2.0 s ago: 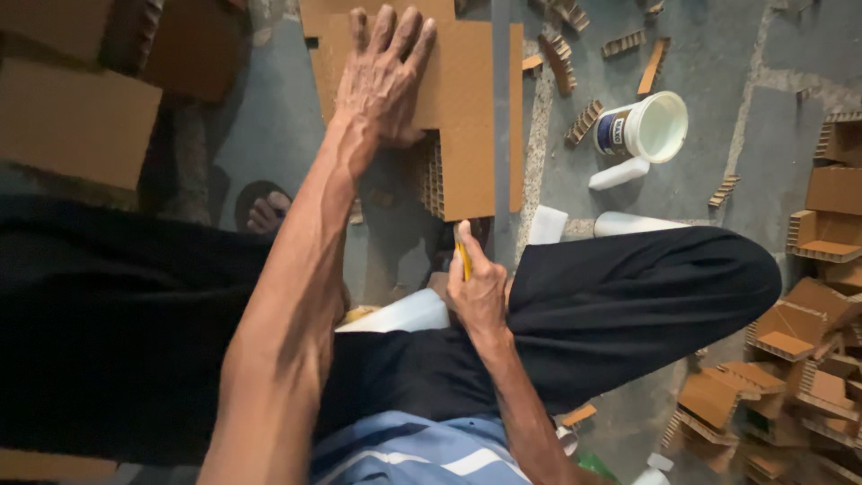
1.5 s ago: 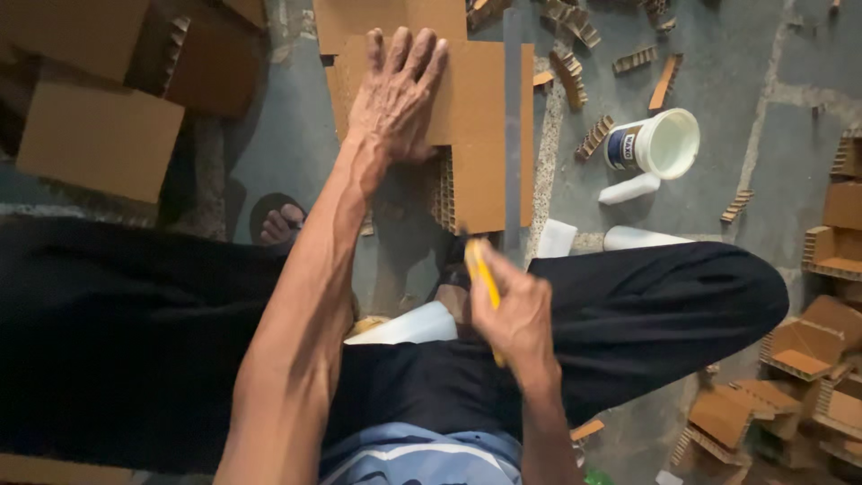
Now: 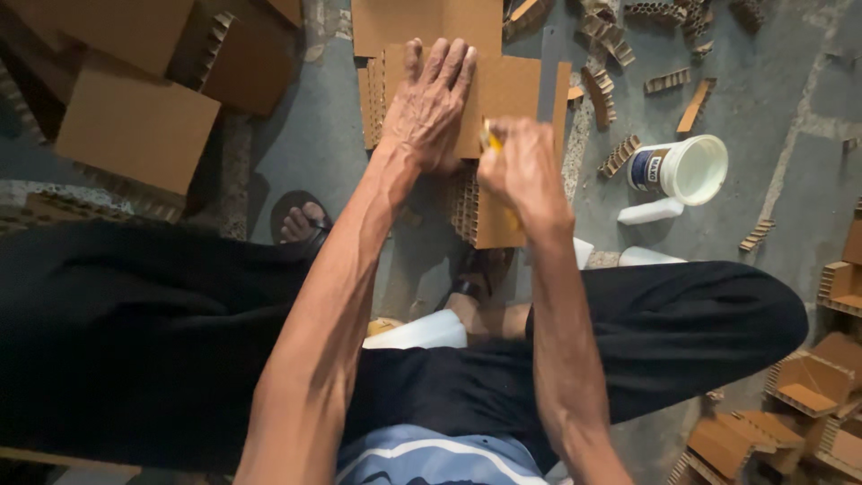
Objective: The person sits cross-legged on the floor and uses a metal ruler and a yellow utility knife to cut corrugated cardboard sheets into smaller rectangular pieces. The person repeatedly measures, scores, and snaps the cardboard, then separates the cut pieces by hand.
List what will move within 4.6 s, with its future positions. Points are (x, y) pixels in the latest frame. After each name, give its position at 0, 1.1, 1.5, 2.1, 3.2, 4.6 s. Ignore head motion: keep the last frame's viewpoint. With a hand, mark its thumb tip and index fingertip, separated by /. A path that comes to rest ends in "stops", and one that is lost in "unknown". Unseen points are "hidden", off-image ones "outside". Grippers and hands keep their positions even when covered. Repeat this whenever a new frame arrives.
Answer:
yellow utility knife: (496, 145) (545, 275) (529, 222) hidden hidden (534, 218)
metal ruler: (547, 88) (519, 142) (528, 76) hidden hidden (524, 138)
L-shaped honeycomb cardboard sheet: (482, 115) (468, 124) (475, 98) (532, 69) (517, 63) (494, 133)
left hand: (455, 151)/(467, 45) (460, 188)/(430, 59) (479, 207)/(413, 127) (516, 129)/(499, 74) (510, 148)/(516, 93) (501, 174)/(507, 56)
right hand: (498, 150)/(492, 132) (531, 238)/(535, 226) (504, 178)/(513, 166) (458, 143)/(438, 120) (504, 136)/(517, 118) (514, 205)/(524, 178)

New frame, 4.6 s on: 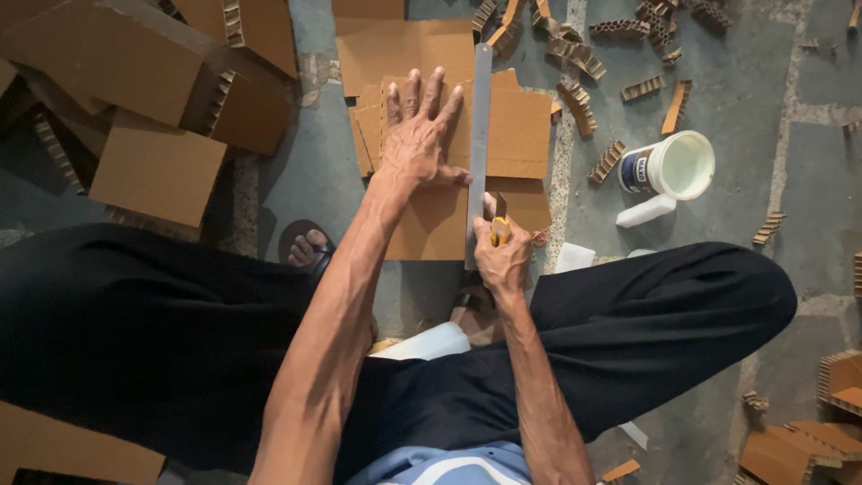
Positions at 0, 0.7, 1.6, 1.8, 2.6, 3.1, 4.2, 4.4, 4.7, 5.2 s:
yellow utility knife: (500, 229) (499, 231) (498, 231) (497, 230) (497, 228) (508, 257) (503, 141) (502, 178) (511, 264) (520, 236)
metal ruler: (478, 155) (480, 154) (479, 155) (477, 154) (476, 155) (472, 158) (476, 161) (475, 159) (478, 159) (494, 145)
left hand: (467, 192)/(458, 86) (464, 191)/(459, 88) (464, 192)/(471, 95) (465, 192)/(473, 95) (465, 189)/(473, 103) (454, 173)/(474, 101) (476, 142)/(480, 105) (474, 167)/(481, 103) (461, 181)/(480, 96) (453, 234)/(455, 137)
right hand: (478, 219)/(485, 192) (480, 220)/(487, 193) (480, 221)/(486, 194) (479, 219)/(485, 192) (479, 222)/(484, 194) (490, 227)/(512, 208) (493, 115)/(495, 95) (497, 158)/(499, 138) (504, 228)/(512, 207) (502, 213)/(534, 196)

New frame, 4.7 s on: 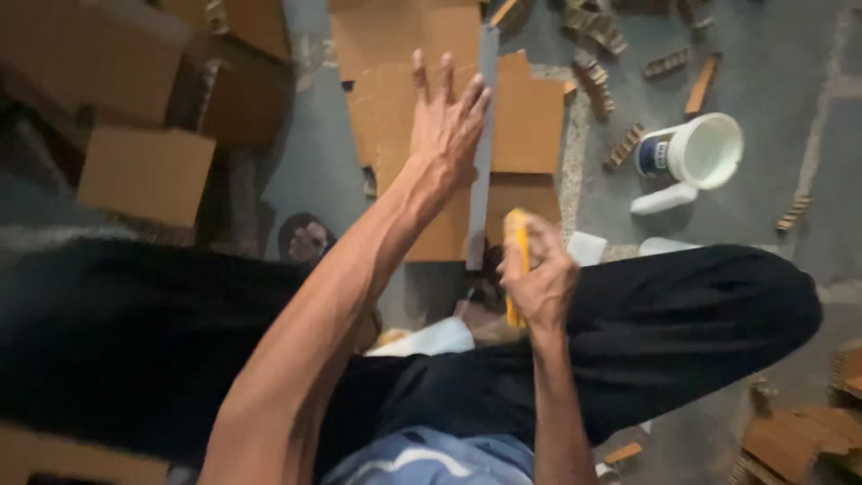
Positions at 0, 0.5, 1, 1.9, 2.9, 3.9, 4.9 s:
yellow utility knife: (516, 263) (525, 233) (530, 169) (524, 135) (519, 175) (493, 125) (503, 175)
metal ruler: (482, 148) (495, 150) (519, 123) stops
L-shaped honeycomb cardboard sheet: (458, 148) (451, 130) (457, 128) (463, 144) (469, 133) (451, 127) (458, 123)
left hand: (464, 172)/(486, 82) (456, 231)/(459, 127) (460, 261)/(461, 168) (479, 260)/(464, 157) stops
right hand: (510, 226)/(518, 203) (507, 207)/(541, 190) (527, 151)/(540, 119) (515, 104)/(510, 88) (508, 153)/(511, 126) (493, 97)/(498, 63) (495, 156)/(494, 136)

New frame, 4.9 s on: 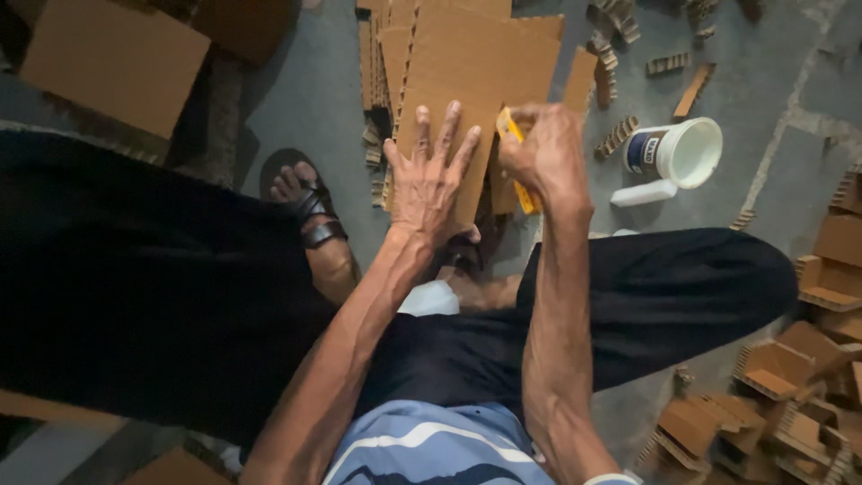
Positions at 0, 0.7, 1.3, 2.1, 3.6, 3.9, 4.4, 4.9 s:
yellow utility knife: (516, 155) (566, 196) (525, 180) (551, 211) stops
L-shaped honeycomb cardboard sheet: (471, 92) (469, 109) (362, 56) (444, 256) (534, 170) (539, 162) (525, 158) (514, 155)
short honeycomb cardboard strip: hidden hidden hidden hidden (589, 162) (595, 155) (572, 153) (569, 142)
left hand: (472, 243)/(477, 131) (430, 159)/(372, 139) (324, 139)/(333, 158) (429, 231)/(419, 199) (540, 234)/(543, 137) (554, 235)/(540, 188) (543, 227)/(513, 198) (536, 229)/(499, 199)
right hand: (511, 133)/(510, 112) (549, 186)/(577, 177) (515, 185)/(550, 160) (590, 252)/(555, 242) (595, 201)/(623, 149) (567, 179)/(588, 127) (554, 177)/(558, 131) (548, 168)/(546, 133)

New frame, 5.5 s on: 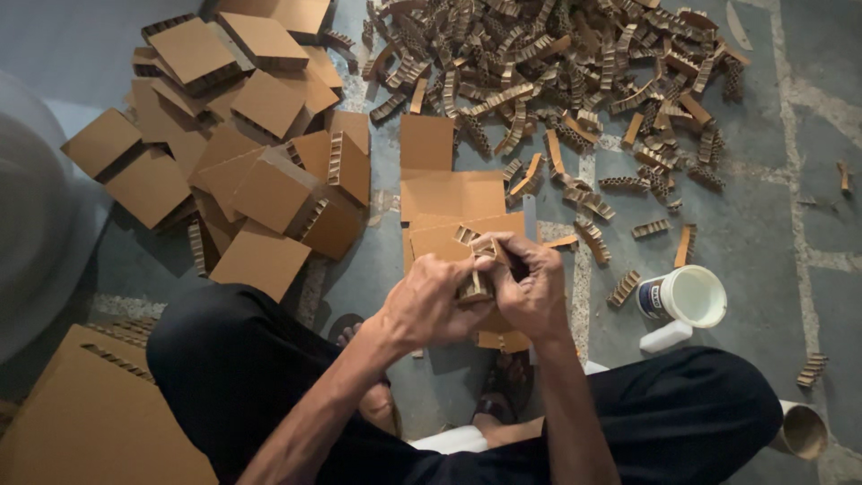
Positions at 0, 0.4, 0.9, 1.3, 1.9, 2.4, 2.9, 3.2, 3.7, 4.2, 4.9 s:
short honeycomb cardboard strip: (490, 251) (512, 249) hidden hidden hidden hidden hidden hidden hidden hidden hidden
curved honeycomb cardboard strip: hidden hidden hidden (493, 245) (498, 251) (502, 215) (482, 239) (499, 221) (615, 132) hidden hidden
left hand: (482, 304)/(488, 270) (497, 311)/(474, 292) (493, 304)/(490, 276) (478, 299)/(476, 266) (483, 305)/(480, 269) (480, 306)/(478, 280) (463, 303)/(465, 270) (476, 308)/(474, 277) (460, 293)/(462, 263) (463, 300)/(460, 263) (455, 296)/(461, 263)
right hand: (491, 257)/(481, 247) (500, 239)/(491, 242) (570, 169)/(579, 151) (485, 272)/(484, 228) (487, 253)/(484, 257) (498, 223)/(495, 228) (496, 280)/(494, 256) (499, 256)/(499, 245) (584, 194)/(606, 170) (509, 272)/(512, 258) (520, 278)/(522, 258)

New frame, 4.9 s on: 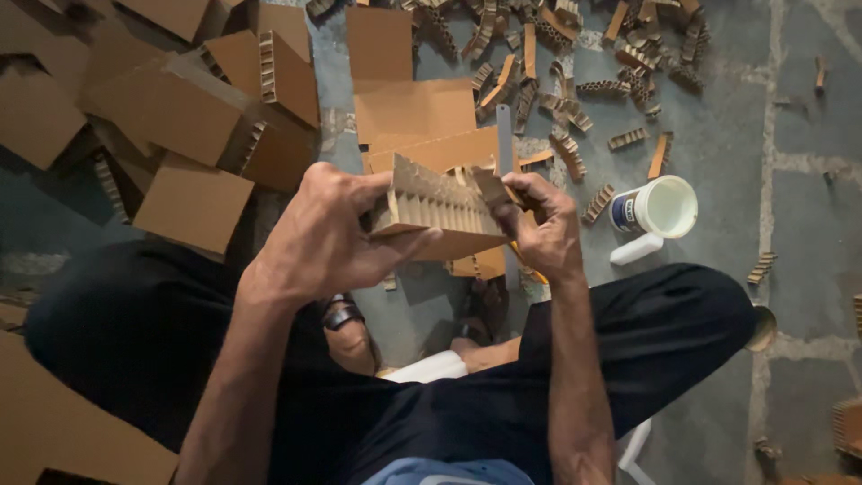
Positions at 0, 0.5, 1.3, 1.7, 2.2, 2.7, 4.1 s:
L-shaped honeycomb cardboard sheet: (438, 213) (439, 217) (453, 188) (460, 199) (441, 212) (455, 235) (177, 138)
small honeycomb cardboard scrap: (492, 191) (565, 156) hidden hidden hidden hidden hidden
left hand: (426, 233)/(432, 193) (421, 240)/(424, 198) (444, 202)/(406, 155) (450, 212)/(431, 184) (460, 203)/(431, 205) (460, 277)/(454, 238) (339, 171)/(294, 65)
right hand: (499, 205)/(501, 183) (560, 179)/(558, 174) (491, 198)/(502, 174) (531, 185)/(509, 161) (460, 228)/(477, 193) (609, 178)/(572, 174) (407, 200)/(416, 171)

